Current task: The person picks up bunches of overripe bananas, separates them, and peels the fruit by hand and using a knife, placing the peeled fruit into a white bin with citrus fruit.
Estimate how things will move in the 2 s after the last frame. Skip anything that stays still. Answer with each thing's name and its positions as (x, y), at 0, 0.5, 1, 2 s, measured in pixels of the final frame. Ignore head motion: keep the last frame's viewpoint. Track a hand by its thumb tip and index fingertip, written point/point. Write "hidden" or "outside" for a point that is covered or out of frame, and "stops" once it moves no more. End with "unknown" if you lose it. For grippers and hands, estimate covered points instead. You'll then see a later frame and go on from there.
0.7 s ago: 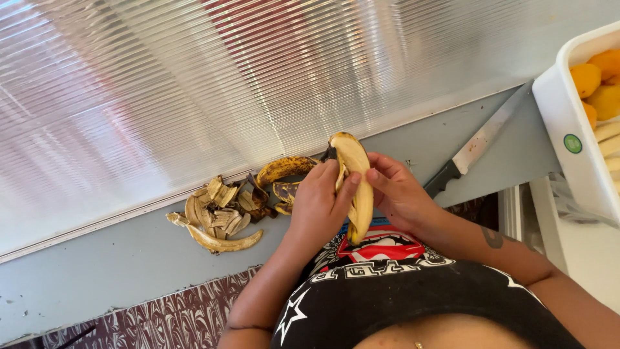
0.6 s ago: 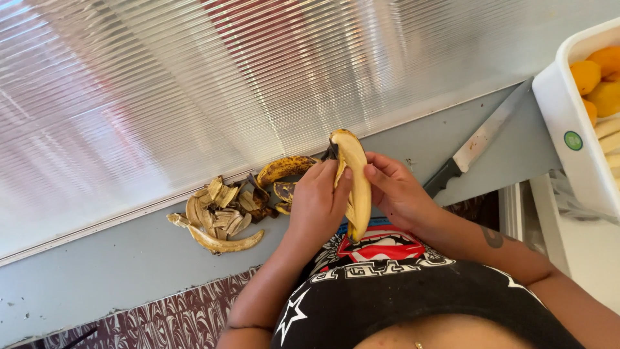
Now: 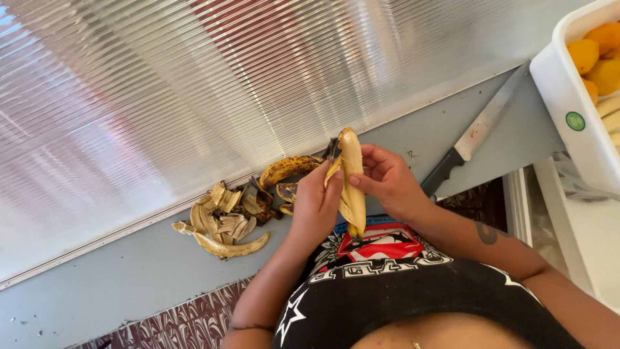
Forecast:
partly peeled banana: (351, 180) (366, 159) (370, 158) (351, 193)
left hand: (338, 173)/(334, 162) (378, 214)/(340, 203) (358, 190)/(343, 209) (311, 205)/(318, 231)
right hand: (345, 177)/(344, 154) (367, 165)/(376, 140) (379, 148)/(375, 132) (385, 221)/(353, 199)

